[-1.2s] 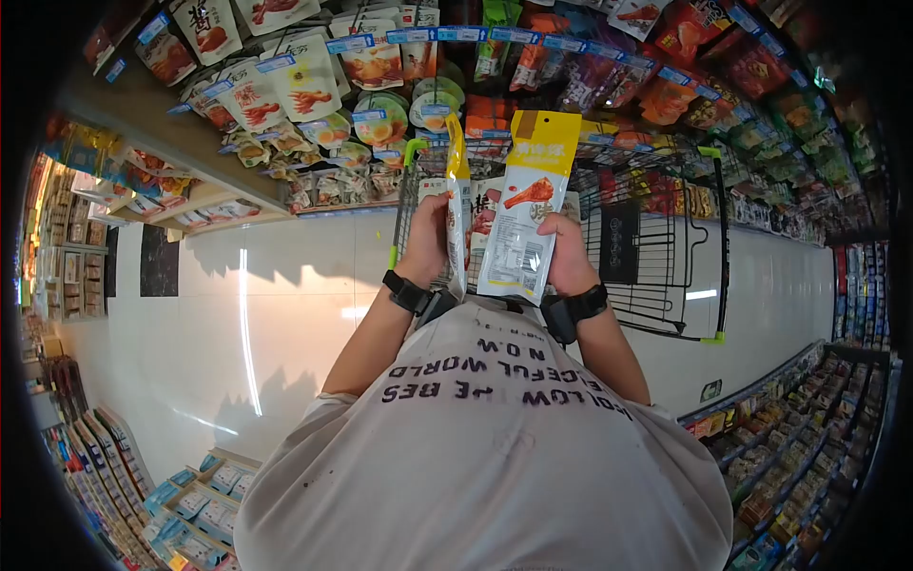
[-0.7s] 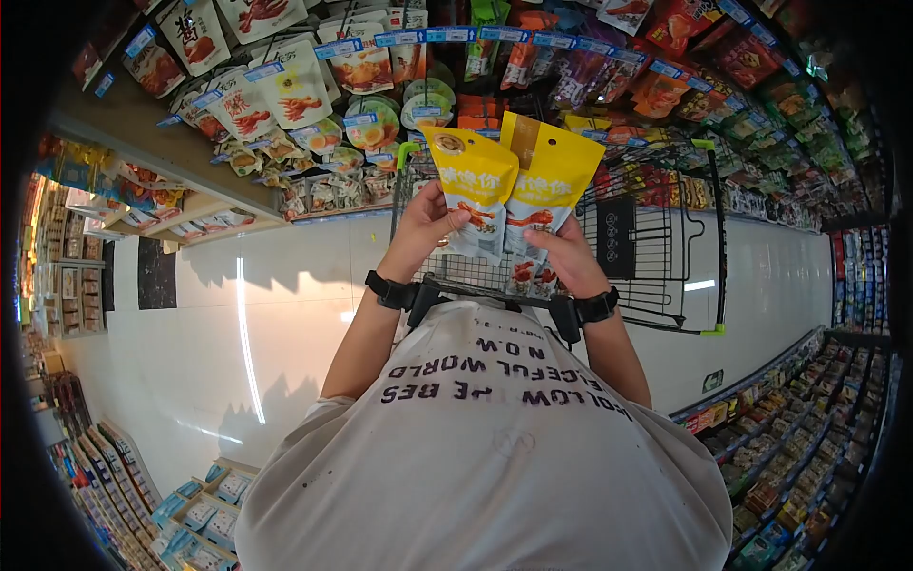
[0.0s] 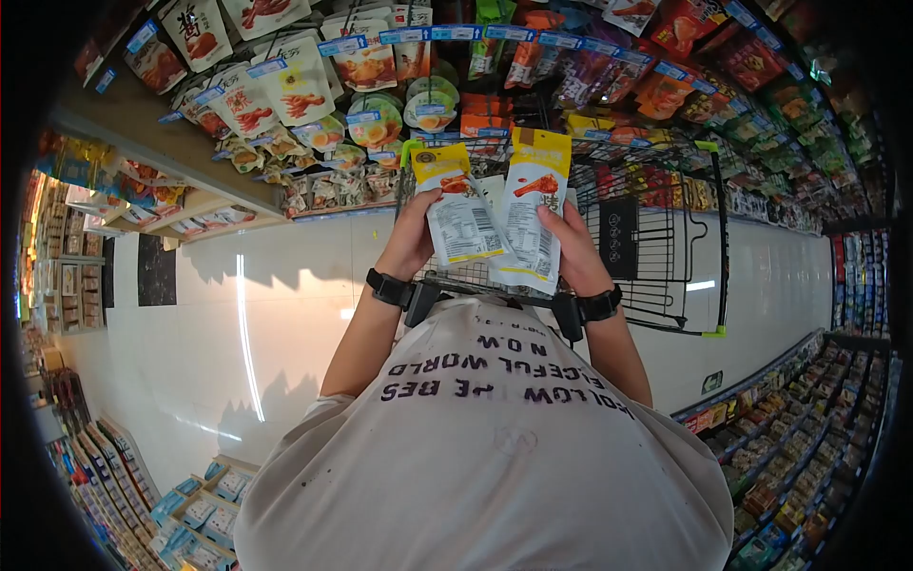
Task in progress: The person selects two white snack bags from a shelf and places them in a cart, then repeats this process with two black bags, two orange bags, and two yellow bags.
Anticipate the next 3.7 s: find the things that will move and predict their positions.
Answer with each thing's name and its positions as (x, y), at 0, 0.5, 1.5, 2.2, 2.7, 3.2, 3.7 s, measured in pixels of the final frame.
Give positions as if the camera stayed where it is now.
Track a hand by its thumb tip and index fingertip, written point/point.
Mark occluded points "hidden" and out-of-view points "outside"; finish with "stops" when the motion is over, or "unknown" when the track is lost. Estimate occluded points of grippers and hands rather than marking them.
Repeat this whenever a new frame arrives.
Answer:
yellow and white snack bag: (458, 207) (461, 188) (464, 212) (437, 201) (456, 204) (509, 191) hidden
yellow and white snack bag: (532, 210) (543, 190) (505, 202) (505, 224) (577, 213) (590, 220) (509, 251)
left hand: (438, 188)/(454, 188) (424, 183)/(461, 185) (473, 245)/(476, 202) (472, 225)/(460, 202) (464, 214)/(456, 194) (513, 188)/(509, 182) (521, 239)/(516, 244)
right hand: (542, 211)/(537, 192) (551, 213)/(544, 190) (500, 245)/(533, 173) (506, 240)/(525, 200) (568, 223)/(575, 204) (588, 229)/(588, 218) (513, 252)/(524, 242)

